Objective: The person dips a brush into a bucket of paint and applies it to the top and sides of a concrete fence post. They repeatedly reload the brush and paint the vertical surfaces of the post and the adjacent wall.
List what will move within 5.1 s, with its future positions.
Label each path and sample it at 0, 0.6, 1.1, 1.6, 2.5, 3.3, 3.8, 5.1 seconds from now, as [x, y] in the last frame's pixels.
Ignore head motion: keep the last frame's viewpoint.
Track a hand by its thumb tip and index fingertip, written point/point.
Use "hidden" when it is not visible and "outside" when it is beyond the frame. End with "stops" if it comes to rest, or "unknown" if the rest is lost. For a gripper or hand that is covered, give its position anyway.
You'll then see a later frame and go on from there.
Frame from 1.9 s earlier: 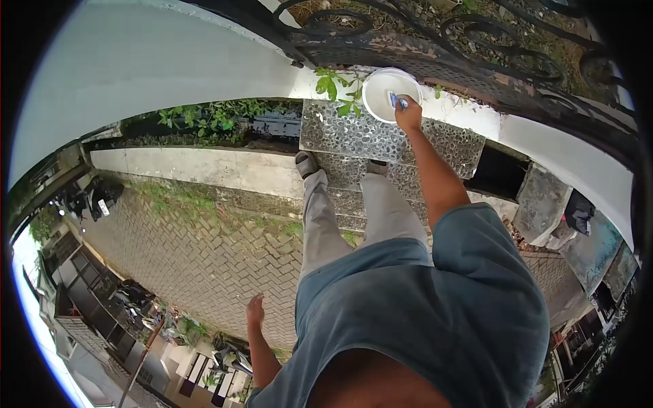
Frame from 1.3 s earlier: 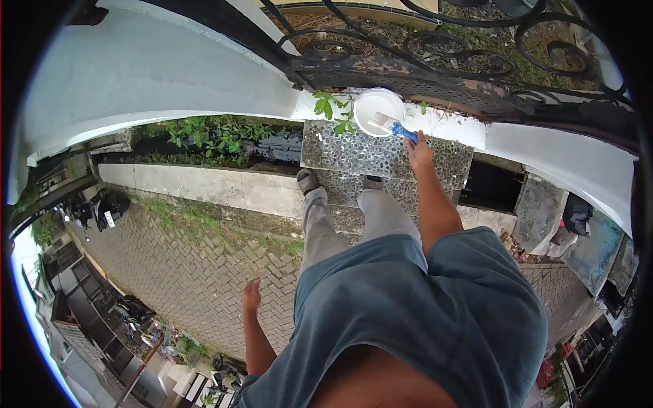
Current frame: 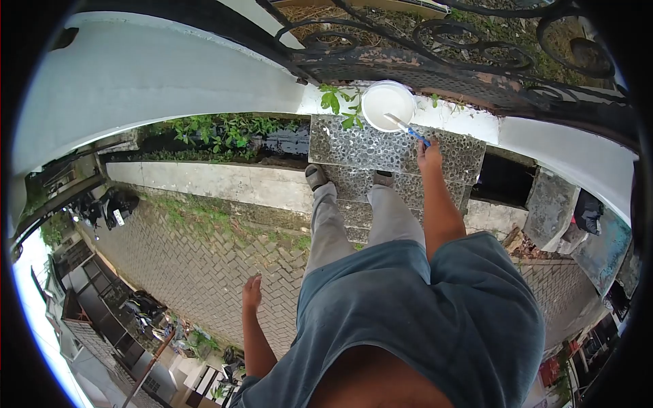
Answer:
blue-handled paintbrush: [407, 130] [421, 129] [423, 89] hidden hidden hidden [30, 285] hidden
left hand: [258, 278]/[260, 276] [259, 272]/[260, 269] [264, 249]/[267, 245] [235, 215]/[239, 211] [212, 200]/[218, 195] [226, 213]/[231, 210] [225, 217]/[231, 214] [238, 217]/[241, 216]
right hand: [434, 138]/[428, 138] [444, 138]/[439, 137] [493, 73]/[481, 97] unknown

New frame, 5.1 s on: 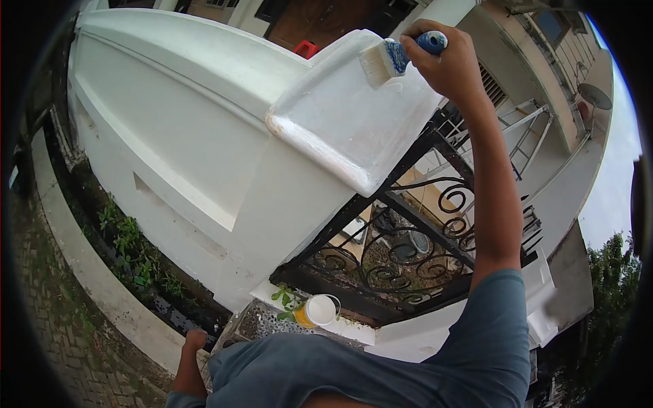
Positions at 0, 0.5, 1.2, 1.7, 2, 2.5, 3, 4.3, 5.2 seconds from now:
blue-handled paintbrush: [400, 54] [344, 85] [400, 85] [391, 54] [285, 139] [277, 147] [255, 170] [280, 225] [302, 203]
left hand: [205, 335]/[203, 336] [206, 332]/[204, 334] [204, 334]/[203, 335] [206, 334]/[204, 336] [209, 333]/[206, 334] [206, 343]/[206, 344] [212, 332]/[211, 335] [282, 229]/[294, 232] [296, 209]/[297, 222]
right hand: [403, 42]/[405, 39] [338, 123]/[332, 111] [410, 72]/[410, 71] [394, 73]/[387, 68] [277, 174]/[280, 172] [279, 185]/[276, 182] [257, 199]/[256, 195] [327, 286]/[328, 259] [338, 324]/[341, 327]

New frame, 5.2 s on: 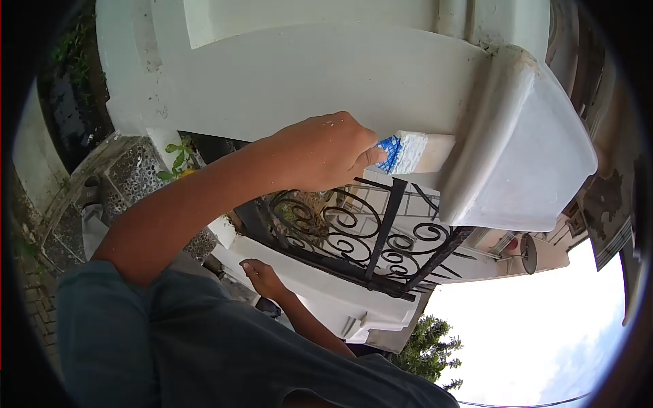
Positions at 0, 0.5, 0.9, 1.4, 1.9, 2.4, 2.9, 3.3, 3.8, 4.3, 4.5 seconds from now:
blue-handled paintbrush: [394, 154] [398, 156] [417, 124] [417, 158] [415, 216] [457, 272] [445, 284] [425, 274] [424, 246] [455, 261] [488, 255]
left hand: [379, 153]/[348, 158] [383, 163]/[356, 164] [401, 137]/[366, 148] [410, 167]/[369, 163] [424, 225]/[395, 221] [461, 277]/[423, 269] [419, 152]/[358, 169] [437, 74]/[352, 104] [530, 237]/[441, 204] [488, 379]/[404, 337] [430, 374]/[358, 324]
right hand: [246, 265]/[244, 265] [242, 258]/[240, 261] [239, 251]/[237, 255] [237, 249]/[234, 246] [356, 260]/[402, 278] [424, 285]/[449, 289] [428, 297]/[441, 298] [399, 293]/[417, 297] [411, 256]/[414, 251] [443, 268]/[447, 259] [474, 262]/[477, 254]

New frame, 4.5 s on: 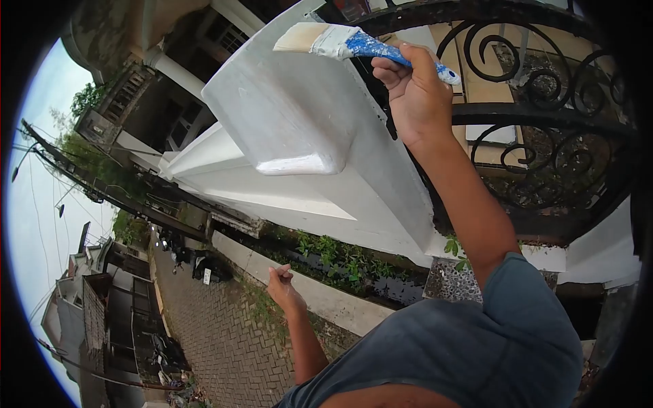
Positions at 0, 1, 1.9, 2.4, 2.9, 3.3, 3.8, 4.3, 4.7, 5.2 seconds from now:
blue-handled paintbrush: [361, 45] [323, 25] [459, 231] [481, 222] [485, 245] [474, 194] [453, 76] [510, 117] [525, 214] [499, 247]
left hand: [268, 269]/[286, 268] [286, 289]/[305, 290] [300, 277]/[317, 285] [325, 250]/[335, 249] [335, 238]/[340, 238] [321, 193]/[294, 188] [321, 186]/[297, 179] [318, 185]/[296, 179] [327, 181]/[305, 179] [420, 243]/[412, 235]
right hand: [404, 45]/[392, 43] [354, 10]/[349, 11] [472, 225]/[472, 226] [497, 218]/[497, 217] [498, 239]/[498, 239] [494, 186]/[493, 187] [461, 55]/[459, 72] [521, 97]/[516, 106] [544, 206]/[542, 211] [502, 245]/[501, 244]

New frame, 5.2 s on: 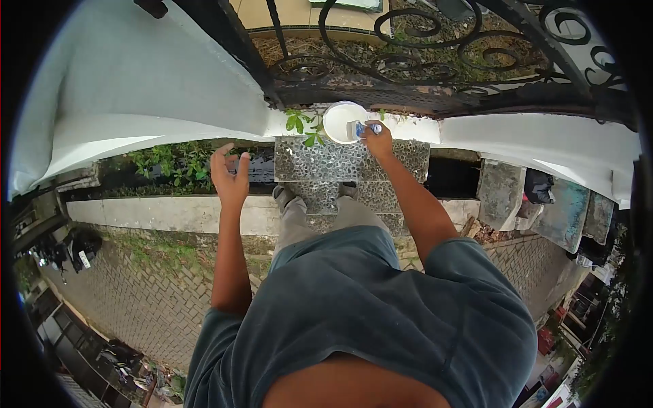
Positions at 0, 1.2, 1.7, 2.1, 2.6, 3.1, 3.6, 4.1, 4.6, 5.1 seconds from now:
blue-handled paintbrush: [362, 130] [365, 131] [370, 132] [372, 134] [364, 136] [308, 149] [98, 307] hidden hidden hidden
left hand: [245, 155]/[232, 145] [361, 169]/[357, 162] [361, 173]/[357, 170] [384, 148]/[380, 153] [367, 141]/[369, 145] [305, 163]/[307, 159] [119, 328]/[109, 321] unknown
right hand: [365, 127]/[364, 125] [382, 135]/[377, 135] [388, 139]/[383, 138] [390, 147]/[379, 145] [386, 146]/[377, 147] [426, 139]/[410, 144] unknown

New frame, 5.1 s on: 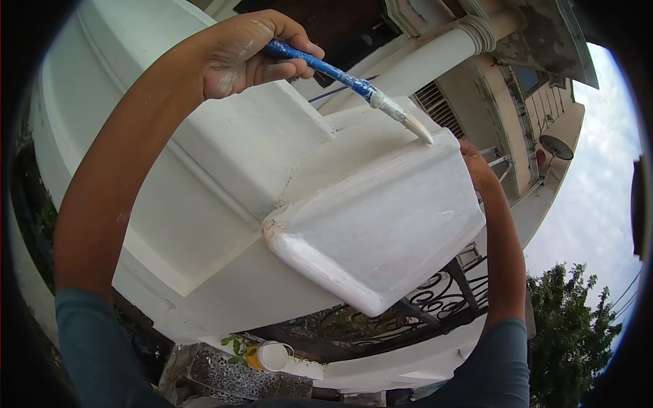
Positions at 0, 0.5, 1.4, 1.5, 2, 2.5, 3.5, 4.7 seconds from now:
blue-handled paintbrush: [356, 86] [355, 88] [208, 174] [197, 169] [196, 164] [240, 164] [239, 200] [493, 103]
left hand: [311, 38]/[308, 51] [329, 57]/[324, 64] [177, 140]/[177, 128] [167, 140]/[167, 123] [181, 144]/[178, 120] [234, 133]/[227, 103] [213, 168]/[193, 153] [522, 60]/[502, 30]
right hand: [441, 149]/[431, 145] [446, 127]/[445, 134] [453, 139]/[452, 135] [453, 141]/[452, 135] [461, 140]/[458, 131] [457, 144]/[455, 133] [444, 131]/[433, 138] [441, 132]/[429, 136]

